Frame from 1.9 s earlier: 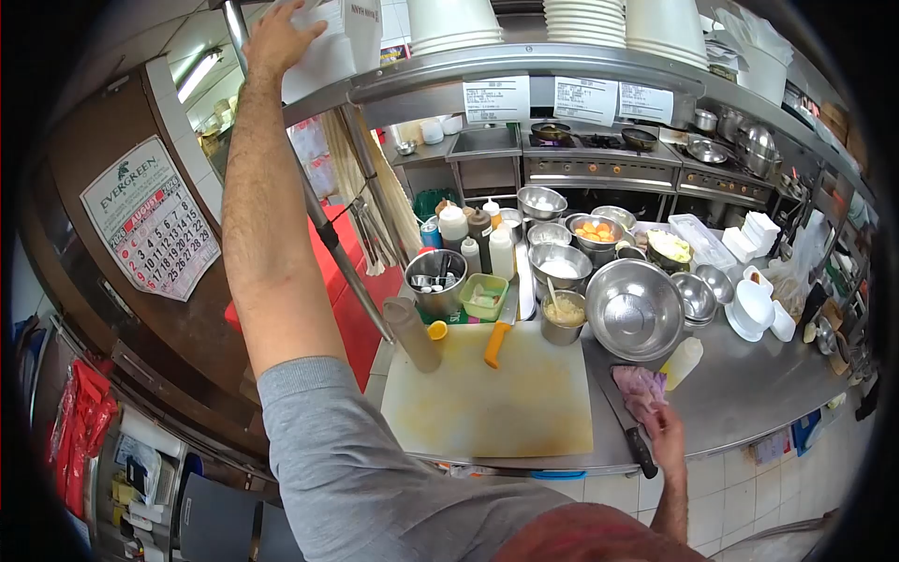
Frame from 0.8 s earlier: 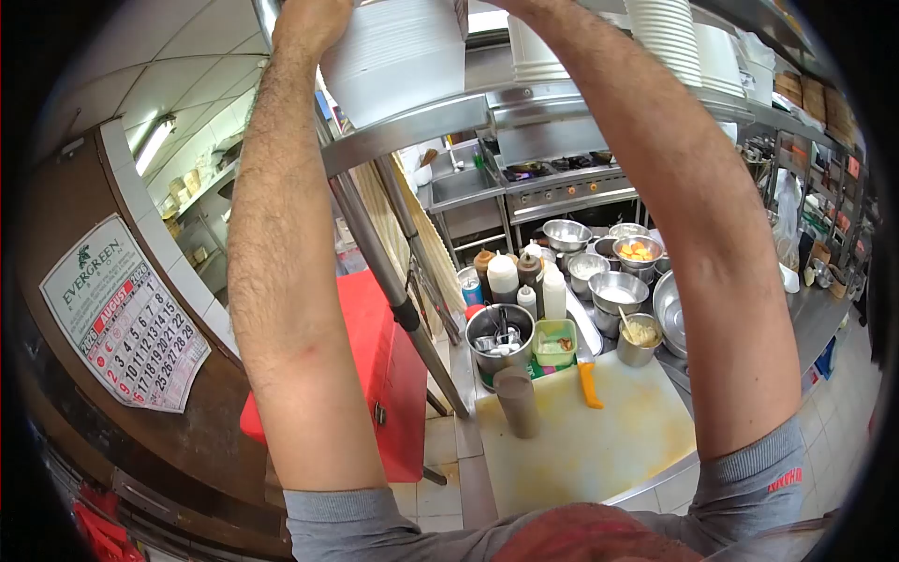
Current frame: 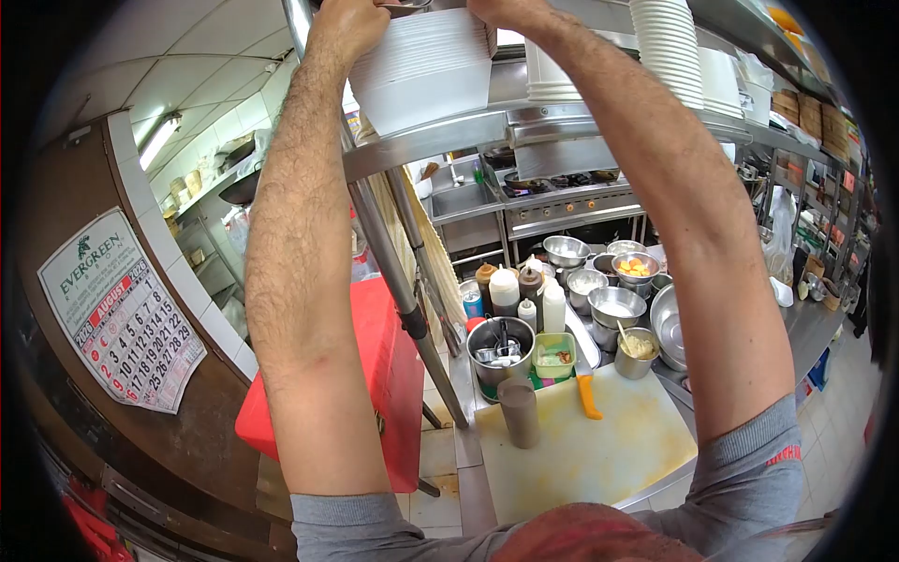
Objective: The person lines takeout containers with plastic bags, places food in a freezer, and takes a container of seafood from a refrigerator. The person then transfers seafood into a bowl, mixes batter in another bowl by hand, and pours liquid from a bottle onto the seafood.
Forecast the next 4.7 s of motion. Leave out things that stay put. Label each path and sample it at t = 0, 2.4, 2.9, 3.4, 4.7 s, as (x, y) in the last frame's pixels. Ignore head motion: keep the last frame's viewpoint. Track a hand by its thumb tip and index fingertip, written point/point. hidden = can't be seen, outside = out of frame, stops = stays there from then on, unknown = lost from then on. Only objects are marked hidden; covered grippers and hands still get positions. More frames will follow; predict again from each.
stack of white takeout boxes: (421, 63) hidden hidden (524, 86) (521, 81)

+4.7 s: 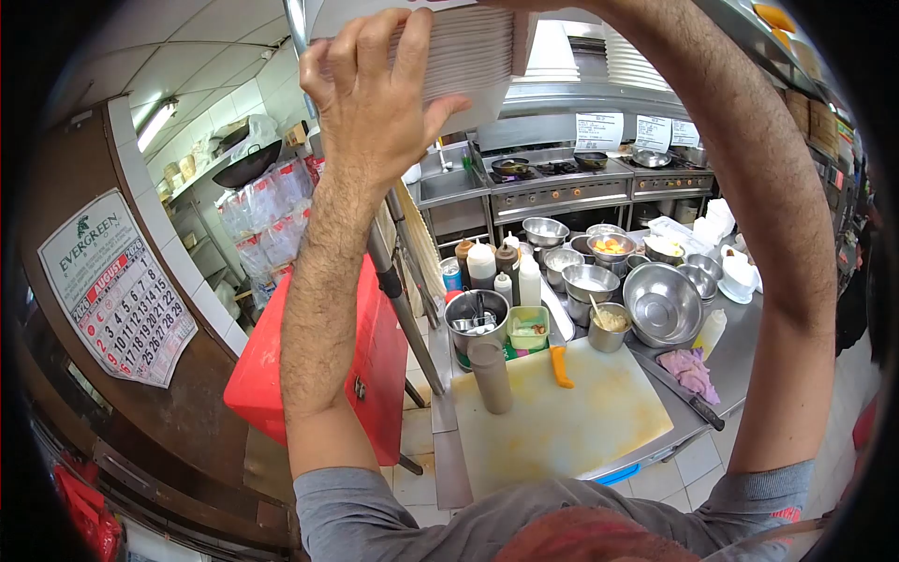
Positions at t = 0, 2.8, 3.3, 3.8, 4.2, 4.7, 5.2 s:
stack of white takeout boxes: (457, 63) hidden hidden hidden (578, 349) (593, 387) (577, 386)
white printed takeout box: hidden hidden hidden hidden (811, 262) (782, 376) (774, 433)

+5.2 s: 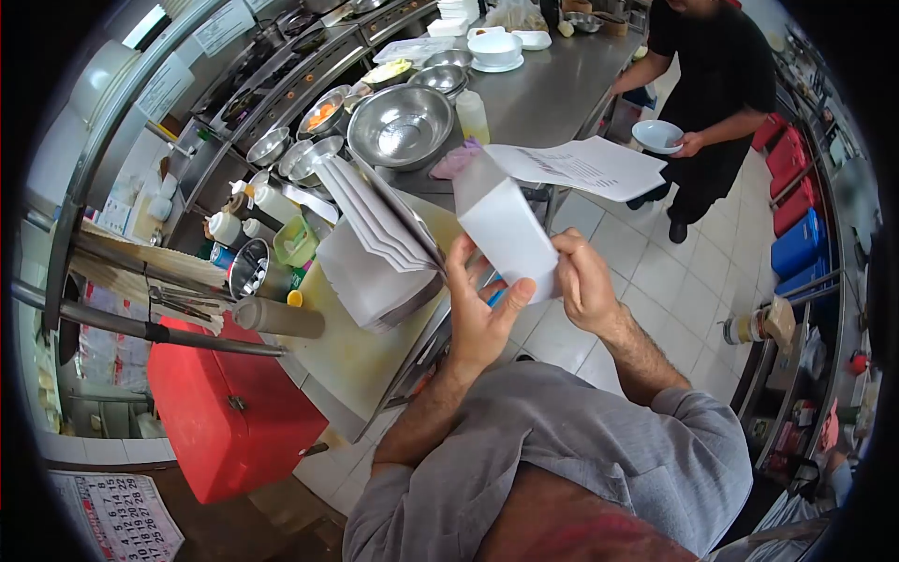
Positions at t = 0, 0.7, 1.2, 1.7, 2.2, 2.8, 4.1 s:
stack of white takeout boxes: (377, 250) (377, 250) (377, 250) (377, 250) (377, 250) (377, 250) (358, 190)
white printed takeout box: (517, 218) (538, 240) (528, 234) (716, 88) (624, 87) (517, 105) (517, 105)
white printed takeout box: hidden hidden (494, 248) (549, 257) (478, 210) (349, 239) hidden
left hand: (532, 287)/(471, 233) (538, 263)/(485, 237) (515, 263)/(459, 238) (528, 286)/(477, 234) (391, 287)/(312, 233) (370, 277)/(338, 300) (373, 325)/(301, 319)
right hand: (562, 256)/(549, 244) (548, 269)/(541, 258) (557, 257)/(555, 245) (764, 114)/(760, 98) (552, 118)/(547, 107) (484, 189)/(482, 171) (396, 292)/(383, 259)

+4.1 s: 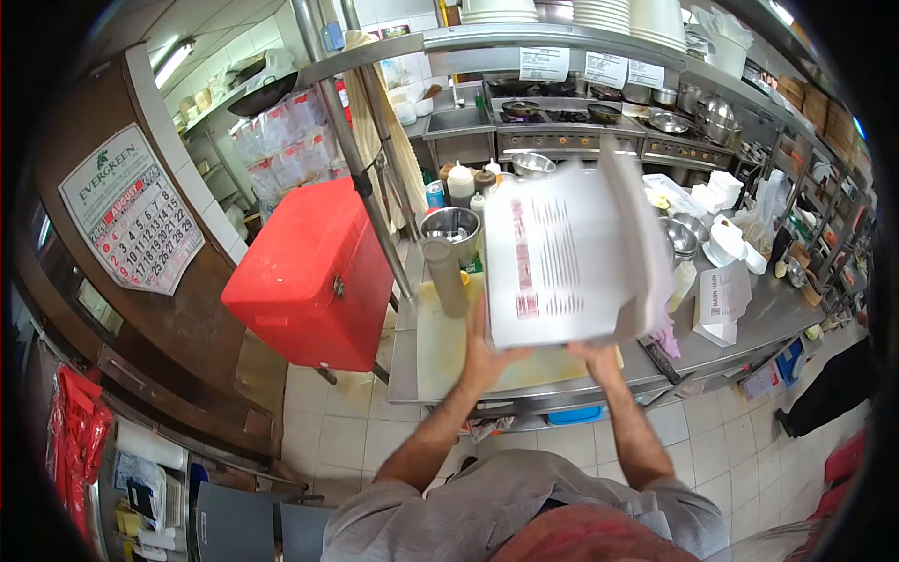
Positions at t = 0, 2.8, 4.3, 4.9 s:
roll of clear plastic: (150, 445) (150, 445) hidden (204, 410)

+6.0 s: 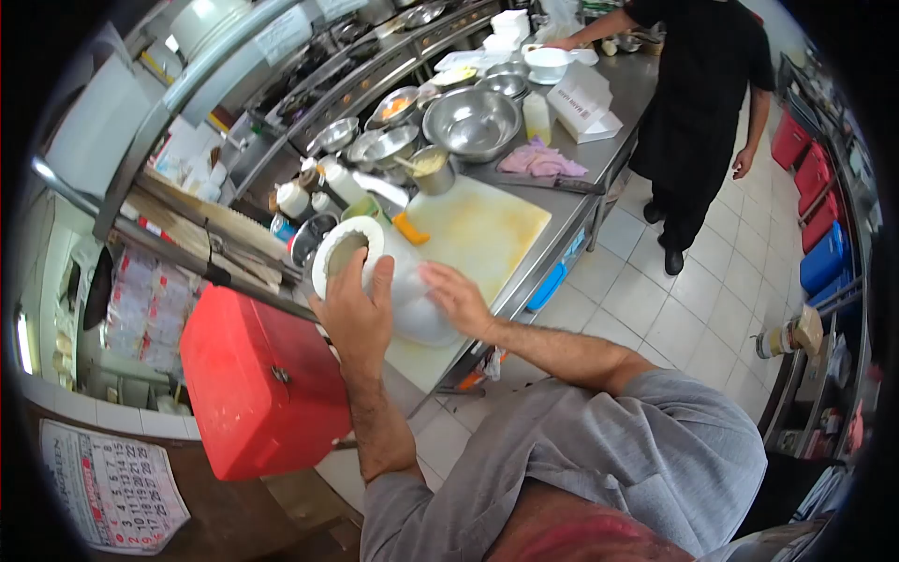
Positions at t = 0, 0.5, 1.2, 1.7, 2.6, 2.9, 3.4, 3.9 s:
roll of clear plastic: (382, 278) (408, 273) (411, 265) (407, 256) (425, 270) stops
clear plastic sheet: hidden (471, 171) (526, 155) (536, 139) (556, 149) (563, 141) (579, 159) (551, 166)
black-handled knife: (551, 183) (551, 183) hidden hidden hidden (572, 186) (640, 242) (650, 312)
left hand: (395, 262)/(369, 252) (378, 267)/(369, 254) (418, 279)/(398, 243) (413, 273)/(391, 238) (537, 114)/(526, 109) (538, 110)/(530, 106) (532, 108)/(523, 101) (533, 103)/(520, 97)
right hand: (424, 298)/(429, 259) (496, 141)/(488, 147) (578, 117)/(570, 118) (594, 102)/(584, 106) (593, 166)/(591, 157) (565, 190)/(559, 176) (647, 259)/(643, 251) (680, 355)/(679, 345)

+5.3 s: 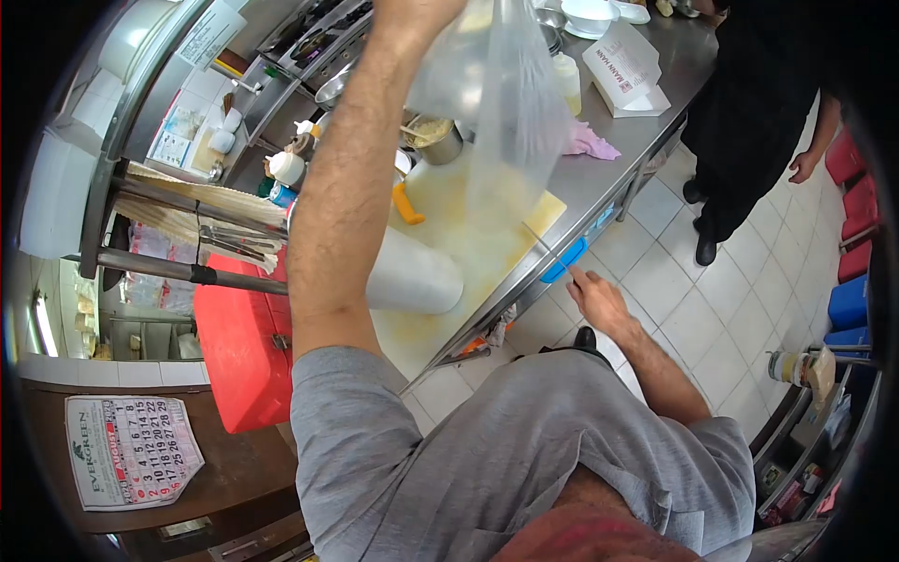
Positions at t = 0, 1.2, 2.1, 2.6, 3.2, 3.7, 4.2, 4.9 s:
white printed takeout box: (625, 70) (625, 70) (625, 70) (625, 70) (625, 70) (625, 70) (625, 70) (655, 83)
roll of clear plastic: (400, 271) (373, 328) outside hidden hidden hidden hidden hidden
clear plastic sheet: (503, 112) (503, 158) (348, 372) (319, 407) (369, 390) (581, 335) (759, 294) (736, 176)
black-handled knife: (558, 260) (493, 197) stops
left hand: outside (386, 394)/(349, 394) outside outside (288, 486)/(282, 482) (469, 342)/(424, 284) (637, 164)/(611, 127) (631, 90)/(625, 86)
right hand: (570, 287)/(572, 269) (616, 137)/(604, 133) (329, 351)/(331, 340) (315, 396)/(321, 382) (398, 363)/(394, 343) (667, 304)/(664, 280) (796, 304)/(813, 289) (743, 126)/(750, 119)

